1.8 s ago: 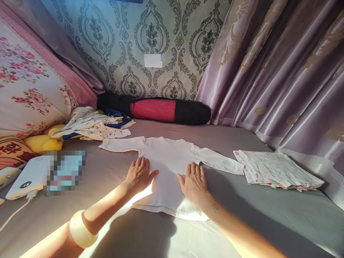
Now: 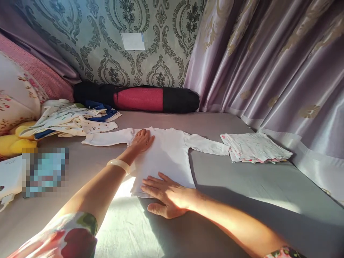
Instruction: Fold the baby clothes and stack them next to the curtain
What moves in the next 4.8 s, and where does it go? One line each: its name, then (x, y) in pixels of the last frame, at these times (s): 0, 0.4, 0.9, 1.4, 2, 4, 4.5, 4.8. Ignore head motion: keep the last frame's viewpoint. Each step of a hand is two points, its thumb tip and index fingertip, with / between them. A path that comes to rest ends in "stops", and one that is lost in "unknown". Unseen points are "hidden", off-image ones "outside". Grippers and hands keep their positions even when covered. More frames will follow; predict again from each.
white long-sleeved baby shirt: (163, 156) (163, 156) (161, 158) (160, 159) (159, 159) (157, 161) (156, 161) (160, 163)
left hand: (153, 137)/(150, 133) (172, 145)/(173, 140) (183, 134)/(188, 133) (185, 135)/(188, 136) (185, 133)/(183, 130) (148, 139)/(153, 132) (151, 137)/(154, 131) (150, 139)/(154, 134)
right hand: (149, 209)/(140, 188) (191, 144)/(185, 141) (207, 141)/(202, 138) (224, 147)/(221, 145) (227, 134)/(225, 134) (164, 131)/(165, 130) (154, 139)/(151, 139) (165, 138)/(167, 132)

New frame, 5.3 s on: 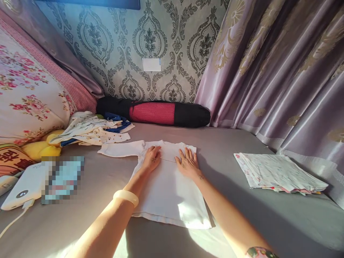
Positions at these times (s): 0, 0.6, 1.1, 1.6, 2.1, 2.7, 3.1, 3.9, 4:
left hand: (158, 153)/(162, 148) (156, 152)/(162, 147) (156, 152)/(160, 147) (165, 155)/(166, 149) (165, 154)/(163, 146) (164, 157)/(160, 148) (155, 165)/(150, 157) stops
right hand: (176, 158)/(180, 150) (184, 154)/(190, 148) (185, 154)/(193, 148) (168, 153)/(167, 146) (172, 150)/(175, 143) (177, 153)/(179, 145) (180, 158)/(183, 151) (155, 148)/(158, 142) (155, 148)/(158, 142)

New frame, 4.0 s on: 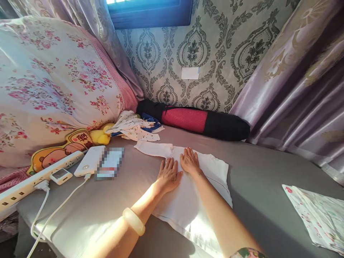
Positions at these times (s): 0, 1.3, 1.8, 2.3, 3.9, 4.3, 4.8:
left hand: (181, 171)/(178, 162) (144, 132)/(140, 131) unknown
right hand: (183, 155)/(185, 149) (173, 153)/(176, 148) (167, 151)/(173, 148) (197, 153)/(193, 151) (210, 163)/(210, 156) (198, 164)/(194, 156) (195, 164)/(195, 157)

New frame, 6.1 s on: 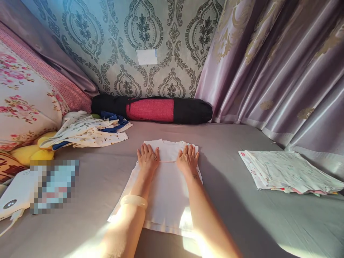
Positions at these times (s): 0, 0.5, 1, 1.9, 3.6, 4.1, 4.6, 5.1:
white long-sleeved baby shirt: (164, 183) (164, 183) (164, 183) (164, 183) (166, 180) (167, 165) (169, 157) (170, 154)
left hand: (157, 149)/(148, 146) (165, 150)/(161, 143) (167, 154)/(163, 147) (164, 198)/(166, 177) (128, 206)/(136, 207) (136, 158)/(135, 162) (144, 143)/(144, 144) (147, 139)/(147, 140)
right hand: (181, 151)/(187, 146) (172, 152)/(172, 144) (171, 154)/(171, 147) (169, 192)/(167, 176) (211, 215)/(200, 219) (201, 170)/(202, 177) (197, 152)/(197, 154) (197, 147)/(197, 148)

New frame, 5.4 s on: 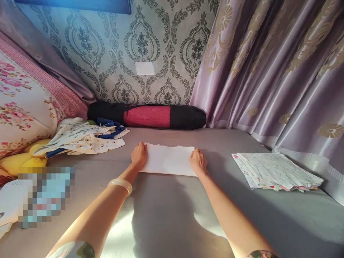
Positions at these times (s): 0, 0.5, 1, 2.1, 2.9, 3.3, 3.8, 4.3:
left hand: (145, 146)/(145, 147) (146, 148)/(143, 148) (166, 156)/(167, 150) (163, 157)/(160, 150) (156, 154)/(152, 150) (153, 152)/(149, 147) (151, 154)/(146, 149) (159, 154)/(156, 149)
right hand: (194, 152)/(195, 153) (197, 155)/(196, 153) (169, 155)/(168, 148) (170, 157)/(172, 150) (176, 155)/(181, 149) (181, 153)/(186, 148) unknown

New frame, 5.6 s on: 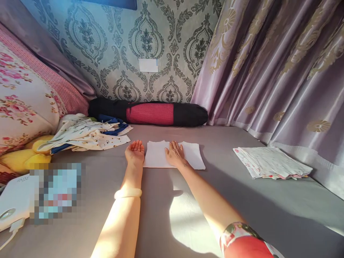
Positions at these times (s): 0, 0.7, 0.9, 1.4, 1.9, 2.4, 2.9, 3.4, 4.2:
left hand: (133, 145)/(135, 142) (132, 146)/(133, 144) (132, 145)/(132, 144) (131, 145)/(131, 143) (131, 144)/(131, 143) (126, 143)/(128, 141) (140, 138)/(141, 137) (165, 151)/(165, 148) (167, 152)/(166, 147)
right hand: (167, 148)/(170, 143) (159, 148)/(163, 143) (156, 149)/(160, 143) (152, 149)/(156, 144) (148, 151)/(151, 145) (143, 150)/(146, 145) (153, 146)/(154, 141) (168, 151)/(168, 145) (178, 151)/(179, 145)

